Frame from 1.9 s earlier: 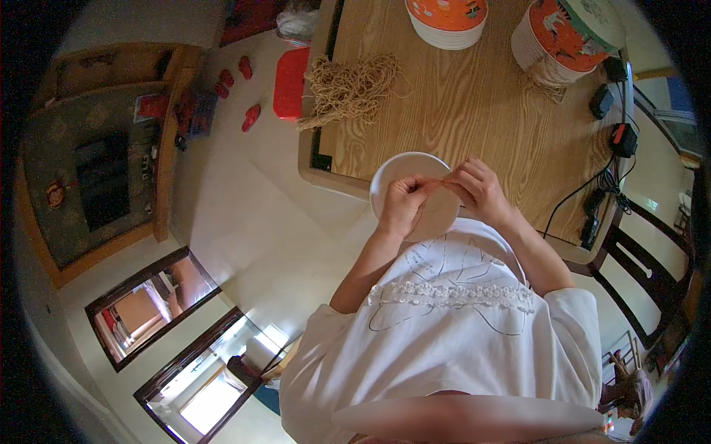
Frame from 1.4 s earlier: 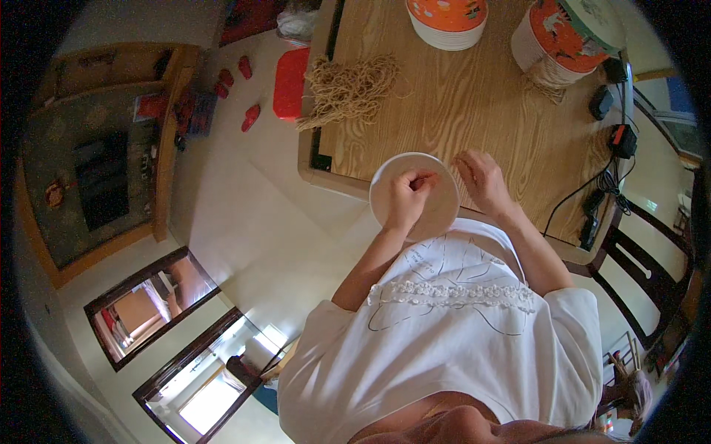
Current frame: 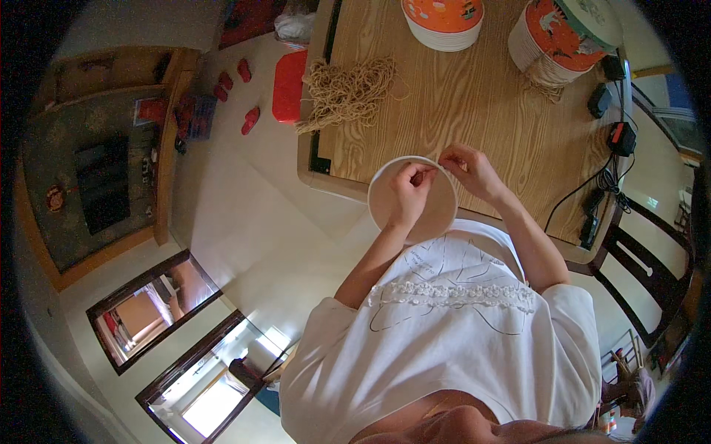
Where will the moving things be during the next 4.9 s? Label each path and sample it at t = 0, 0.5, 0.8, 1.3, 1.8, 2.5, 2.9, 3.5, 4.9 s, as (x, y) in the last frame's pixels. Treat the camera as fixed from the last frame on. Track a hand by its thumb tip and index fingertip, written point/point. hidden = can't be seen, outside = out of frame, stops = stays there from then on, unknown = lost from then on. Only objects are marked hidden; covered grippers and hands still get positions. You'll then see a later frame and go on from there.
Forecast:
orange and green paper bucket: (413, 200) (414, 197) (424, 194) (463, 198) (461, 198) (462, 200) (463, 198) (467, 196) (476, 195)
tan twine strand: (438, 166) (438, 166) (429, 147) (432, 153) (433, 154) stops
left hand: (431, 171)/(431, 169) (431, 173)/(430, 164) (428, 153)/(423, 150) (427, 163)/(426, 160) (433, 156)/(437, 150) (435, 156)/(438, 150) (436, 153)/(438, 149) (433, 147)/(439, 149) (431, 158)/(433, 154)
right hand: (446, 166)/(441, 162) (446, 165)/(445, 162) (444, 145)/(445, 142) (446, 143)/(448, 140) (441, 143)/(444, 142) (443, 141)/(447, 138) (446, 141)/(448, 139) (446, 149)/(448, 144) (446, 155)/(450, 152)

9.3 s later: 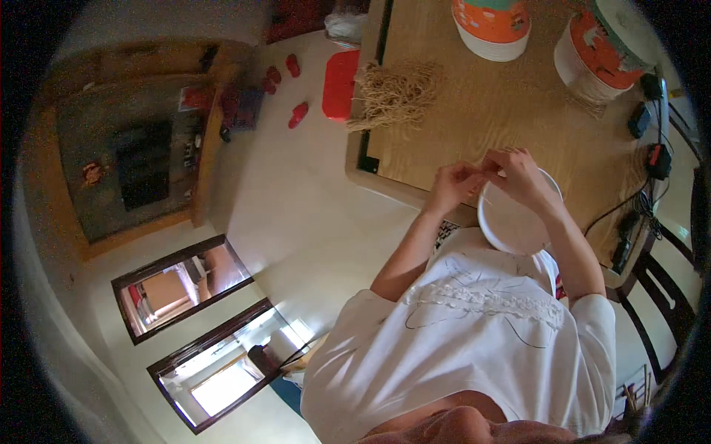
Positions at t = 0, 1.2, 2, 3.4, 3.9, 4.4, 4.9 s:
orange and green paper bucket: (519, 212) (514, 205) (506, 196) (496, 207) (496, 210) stops
tan twine strand: (483, 175) (476, 164) (468, 151) (479, 155) (479, 158) (483, 161) (482, 163)
left hand: (480, 176)/(479, 175) (470, 159)/(470, 157) (464, 144)/(463, 141) (471, 151)/(472, 142) (474, 160)/(474, 157) stops
right hand: (490, 174)/(491, 168) (484, 159)/(486, 158) (477, 143)/(477, 139) (483, 162)/(485, 163) (486, 152)/(483, 161) (486, 156)/(485, 167) (491, 168)/(489, 173)

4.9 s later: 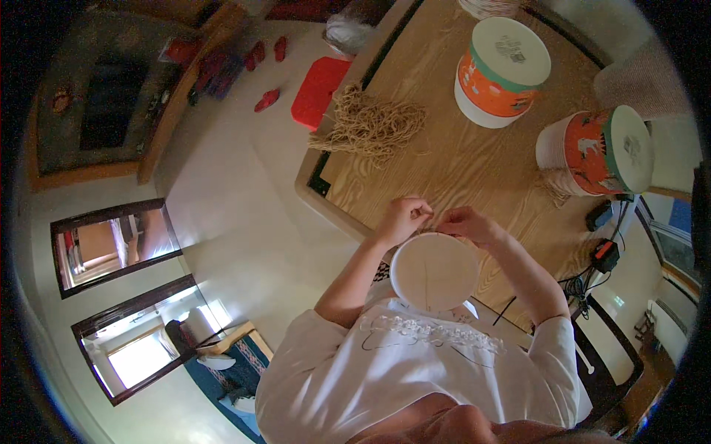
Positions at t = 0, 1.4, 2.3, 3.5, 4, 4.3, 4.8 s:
orange and green paper bucket: (434, 271) (436, 263) (433, 247) (631, 154) (616, 151) stops
tan twine strand: (433, 221) (453, 211) (462, 234) hidden hidden hidden hidden
left hand: (426, 215)/(428, 211) (425, 214)/(426, 200) (390, 242)/(402, 219) (397, 248)/(400, 233) stops
right hand: (440, 229)/(437, 232) (458, 215)/(456, 210) (488, 232)/(486, 225) (645, 197)/(656, 183) (636, 192)/(643, 178) (635, 190)/(641, 176) (630, 190)/(636, 174)

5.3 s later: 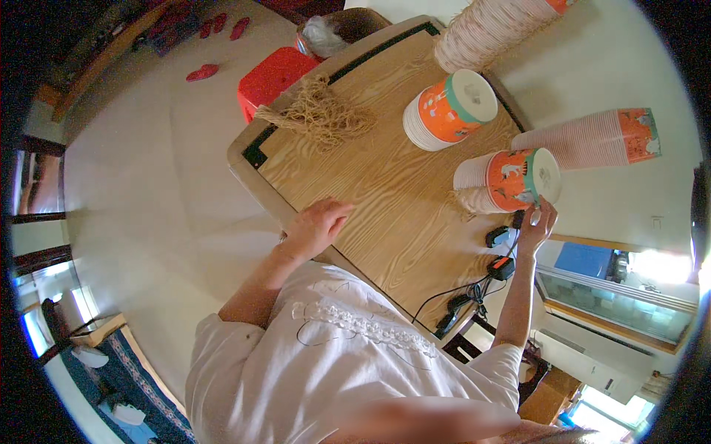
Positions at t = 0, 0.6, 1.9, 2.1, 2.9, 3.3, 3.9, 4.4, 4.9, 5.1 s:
orange and green paper bucket: (458, 105) (458, 105) (458, 105) (458, 105) (458, 105) (457, 106) (455, 108) (456, 103) (498, 135) (408, 198)
left hand: (346, 219)/(351, 207) (479, 209)/(479, 187) (479, 193)/(478, 190) (478, 193)/(478, 190) (379, 210)/(380, 207) (309, 188)/(309, 185) (411, 137)/(408, 140) (414, 136)/(411, 137) (404, 114)/(407, 122) (367, 159)/(374, 161)
right hand: (533, 206)/(541, 197) (533, 214)/(541, 204) (528, 217)/(538, 206) (528, 218)/(537, 206) (532, 211)/(537, 200) (474, 120)/(483, 109) (459, 117)/(463, 115) (462, 114)/(465, 110) (543, 176)/(546, 177) (469, 198)/(465, 194)

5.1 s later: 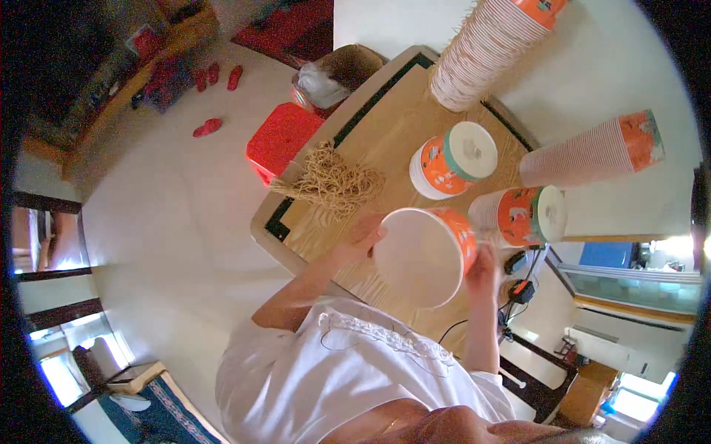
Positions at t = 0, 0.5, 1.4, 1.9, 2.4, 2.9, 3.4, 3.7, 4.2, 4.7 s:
orange and green paper bucket: (427, 255) (388, 277) (393, 270) (391, 279) (396, 280) (392, 267) (391, 262) (396, 274) (389, 263) (409, 286)
bundle of tan twine: (334, 182) (334, 182) (334, 182) (325, 180) (365, 194) (365, 195) (363, 195) stops
tan twine strand: hidden hidden hidden hidden hidden hidden hidden hidden (316, 104) (381, 290)
left hand: (385, 231)/(392, 228) (343, 276)/(336, 260) (304, 267)/(296, 254) (347, 208)/(351, 190) (322, 160)/(316, 160) (294, 145)/(291, 145) (302, 163)/(299, 161) (310, 166)/(302, 166) (284, 79)/(295, 75) (380, 289)/(378, 285)
right hand: (482, 251)/(478, 247) (419, 274)/(420, 266) (412, 303)/(421, 281) (410, 302)/(417, 282) (416, 306)/(425, 285) (413, 301)/(419, 284) (413, 294)/(419, 281) (414, 304)/(420, 289) (414, 298)/(421, 284) (405, 299)/(411, 280)

